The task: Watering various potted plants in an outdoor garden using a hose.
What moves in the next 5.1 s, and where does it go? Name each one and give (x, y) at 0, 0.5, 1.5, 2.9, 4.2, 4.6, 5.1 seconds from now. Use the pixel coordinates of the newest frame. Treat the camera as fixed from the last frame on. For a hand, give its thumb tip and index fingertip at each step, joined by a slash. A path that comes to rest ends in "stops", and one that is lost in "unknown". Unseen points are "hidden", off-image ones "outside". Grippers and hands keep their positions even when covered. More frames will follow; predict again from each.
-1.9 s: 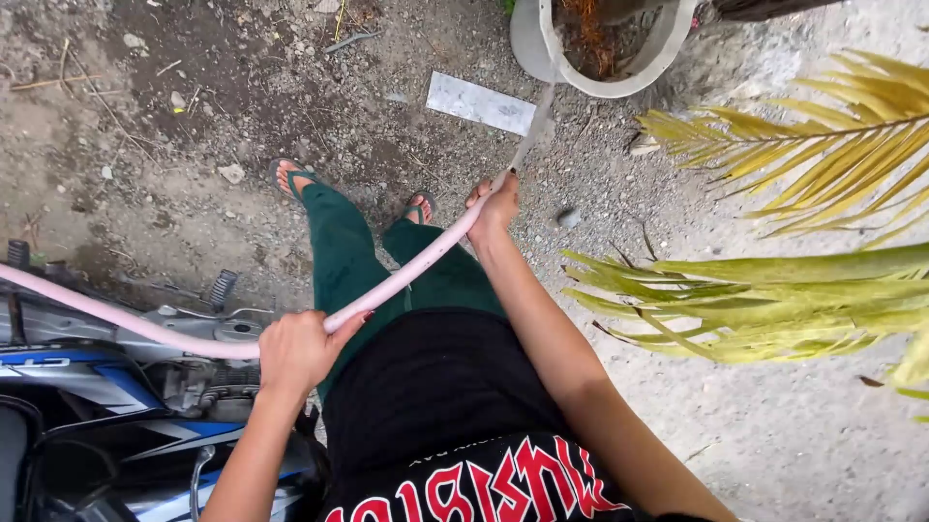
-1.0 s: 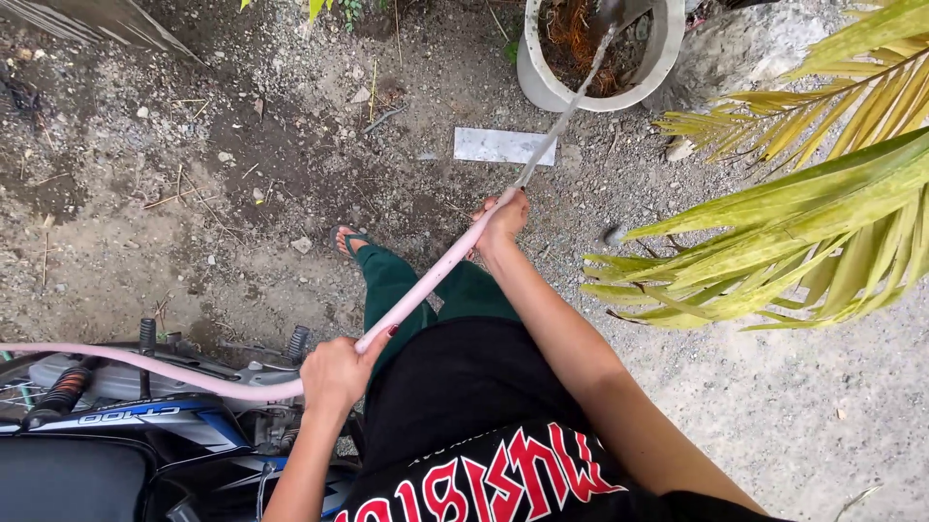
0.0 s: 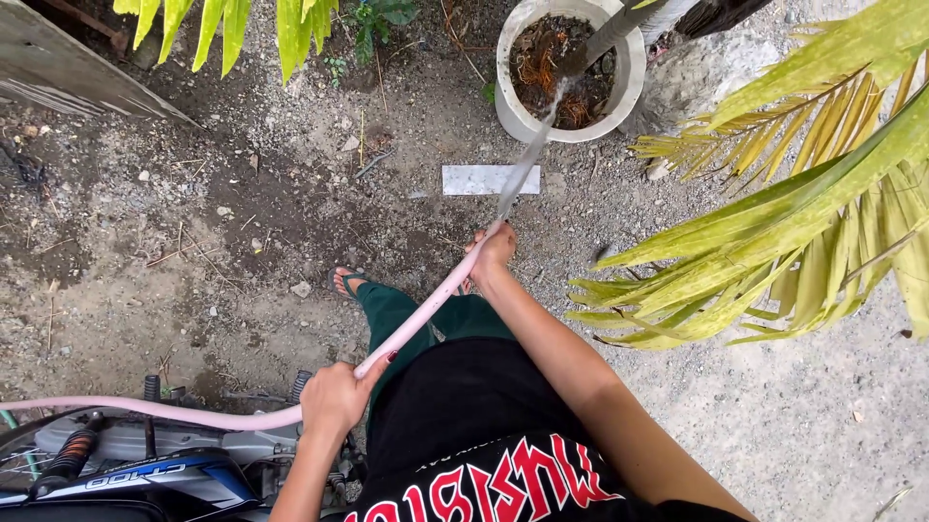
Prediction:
pink garden hose: (377, 357) (379, 349) (361, 344) (366, 356) (374, 356) (369, 360) (367, 360)
left hand: (384, 358)/(354, 398) (385, 350)/(355, 393) (370, 347)/(343, 382) (374, 357)/(341, 397) stops
right hand: (503, 227)/(492, 220) (517, 218)/(508, 217) (527, 195)/(517, 197) (500, 217)/(491, 214) (506, 228)/(496, 228) stops

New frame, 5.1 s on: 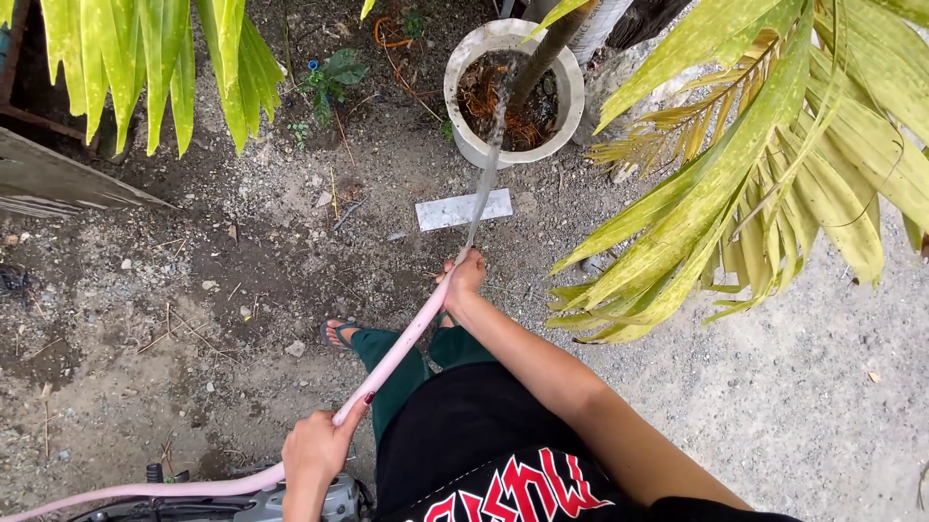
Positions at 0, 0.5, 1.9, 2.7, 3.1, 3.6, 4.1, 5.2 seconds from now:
pink garden hose: (356, 400) (359, 398) (360, 401) (358, 408) (358, 405) (359, 403) (349, 415) (338, 418)
left hand: (360, 400)/(336, 443) (363, 400)/(338, 444) (364, 403)/(339, 445) (364, 408)/(340, 451) (364, 406)/(342, 449) (366, 401)/(341, 446) (353, 416)/(334, 463) (341, 420)/(326, 471)
right hand: (470, 252)/(461, 251) (476, 257)/(468, 259) (474, 251)/(467, 253) (470, 253)/(463, 254) (472, 253)/(463, 255) (472, 253)/(465, 254) (403, 243)/(392, 243) (369, 243)/(360, 244)

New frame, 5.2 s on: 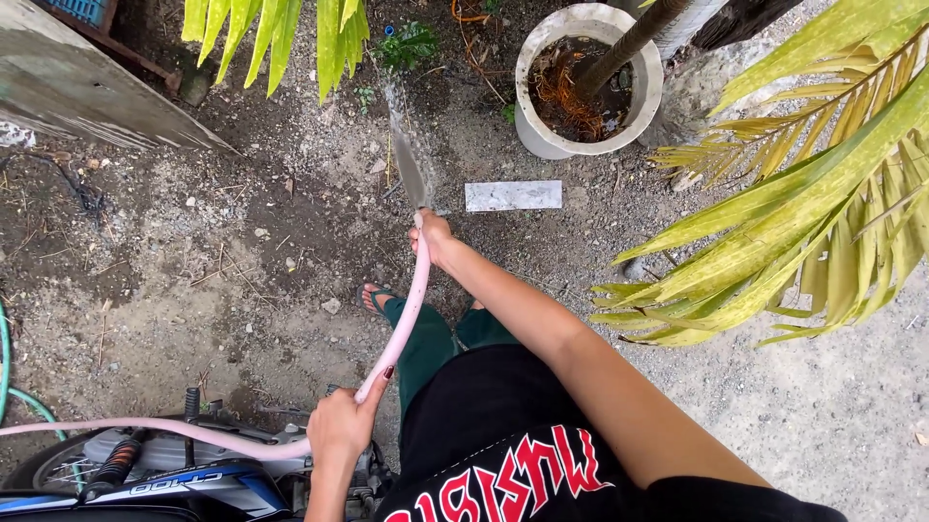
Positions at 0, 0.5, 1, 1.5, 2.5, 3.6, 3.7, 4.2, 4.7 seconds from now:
pink garden hose: (376, 374) (375, 358) (393, 289) (417, 263) (404, 267) (379, 269) (378, 270) (369, 275) (212, 295)
left hand: (382, 375)/(361, 420) (381, 360)/(360, 397) (398, 289)/(382, 315) (424, 268)/(412, 293) (407, 271)/(396, 304) (384, 275)/(377, 300) (383, 275)/(377, 302) (373, 283)/(367, 315) (216, 303)/(218, 346)
right hand: (426, 213)/(416, 212) (448, 195)/(434, 191) (486, 159)/(469, 165) (487, 156)/(472, 162) (464, 149)/(453, 159) (454, 103)/(440, 117) (451, 105)/(438, 116) (422, 109)/(413, 124) (236, 120)/(228, 132)

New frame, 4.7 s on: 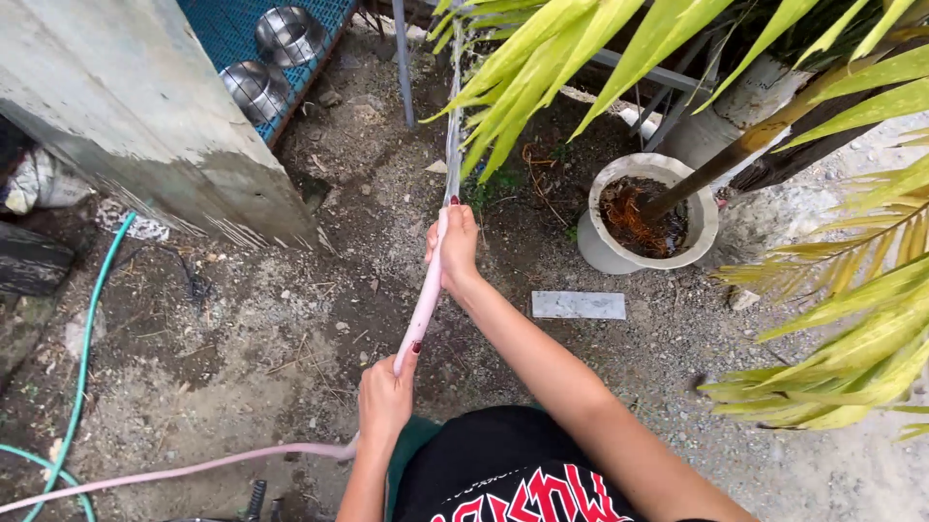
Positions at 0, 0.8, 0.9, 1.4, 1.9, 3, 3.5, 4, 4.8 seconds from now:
pink garden hose: (411, 341) (275, 358) (277, 358) (288, 335) (301, 324) (317, 329) stops
left hand: (414, 347)/(403, 389) (281, 366)/(268, 404) (281, 366)/(272, 402) (294, 345)/(290, 384) (310, 327)/(309, 365) (327, 338)/(328, 369) (332, 341)/(332, 371) (329, 339)/(329, 370) (325, 337)/(318, 369)
right hand: (452, 209)/(447, 216) (314, 229)/(313, 234) (316, 229)/(315, 233) (325, 205)/(329, 204) (336, 189)/(341, 190) (336, 203)/(336, 209) (346, 210)/(345, 211) (342, 203)/(342, 209) (382, 212)/(380, 217)

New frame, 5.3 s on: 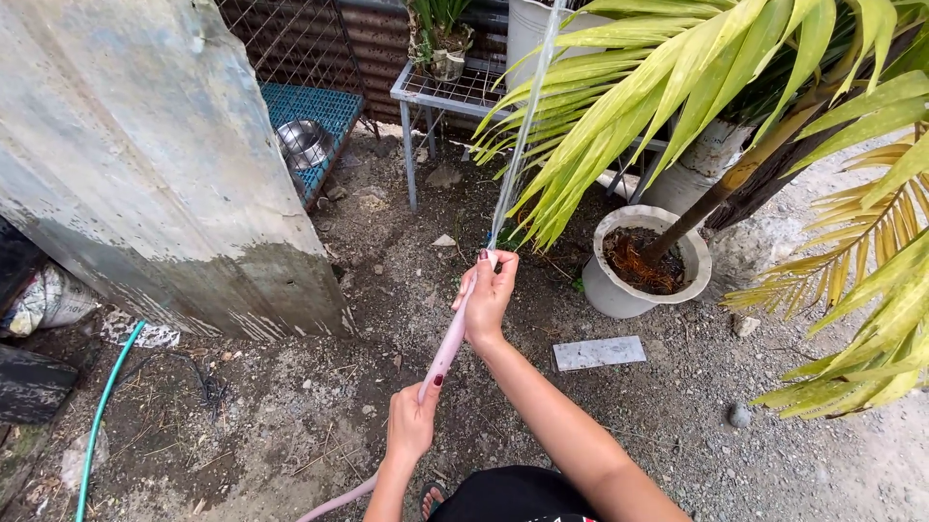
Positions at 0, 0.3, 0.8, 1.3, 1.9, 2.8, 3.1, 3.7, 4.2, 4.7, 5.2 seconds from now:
pink garden hose: (438, 368) (440, 371) (440, 379) (445, 382) (444, 386) (449, 387) (451, 386) (471, 385) (501, 386) (512, 389) (510, 397)
left hand: (437, 381)/(426, 415) (439, 382)/(427, 416) (439, 391)/(435, 424) (444, 394)/(437, 430) (442, 397)/(435, 433) (446, 397)/(436, 432) (448, 396)/(436, 432) (468, 397)/(452, 431) (494, 397)/(474, 427) (504, 399)/(482, 429) (507, 405)/(483, 437)
right hand: (487, 257)/(485, 259) (484, 260)/(486, 261) (475, 263)/(475, 266) (478, 267)/(477, 271) (481, 274)/(481, 276) (499, 278)/(502, 280) (508, 280)/(507, 284) (533, 291)/(533, 297) (578, 306)/(578, 312) (592, 315)/(591, 320) (579, 329)/(576, 335)

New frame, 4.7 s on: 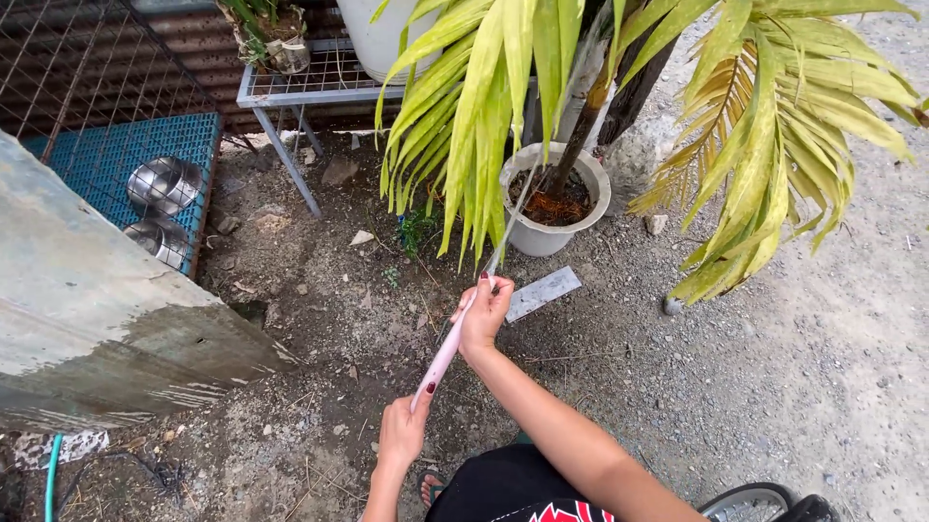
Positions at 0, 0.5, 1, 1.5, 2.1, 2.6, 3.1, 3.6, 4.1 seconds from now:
pink garden hose: (431, 377) (436, 383) (448, 390) (449, 392) (447, 393) (441, 401) (390, 443) (380, 456) (377, 440)
left hand: (429, 388)/(418, 425) (434, 393)/(420, 432) (446, 401)/(432, 437) (448, 401)/(438, 438) (445, 401)/(439, 445) (437, 411)/(432, 454) (395, 455)/(393, 499) (388, 479)/(386, 487) (370, 455)/(388, 496)
right hand: (485, 279)/(485, 284) (484, 293)/(484, 299) (498, 310)/(496, 316) (485, 308)/(487, 308) (483, 313)/(492, 312) (470, 323)/(478, 322) (397, 349)/(405, 347) (386, 356)/(393, 355) (383, 350)/(390, 348)

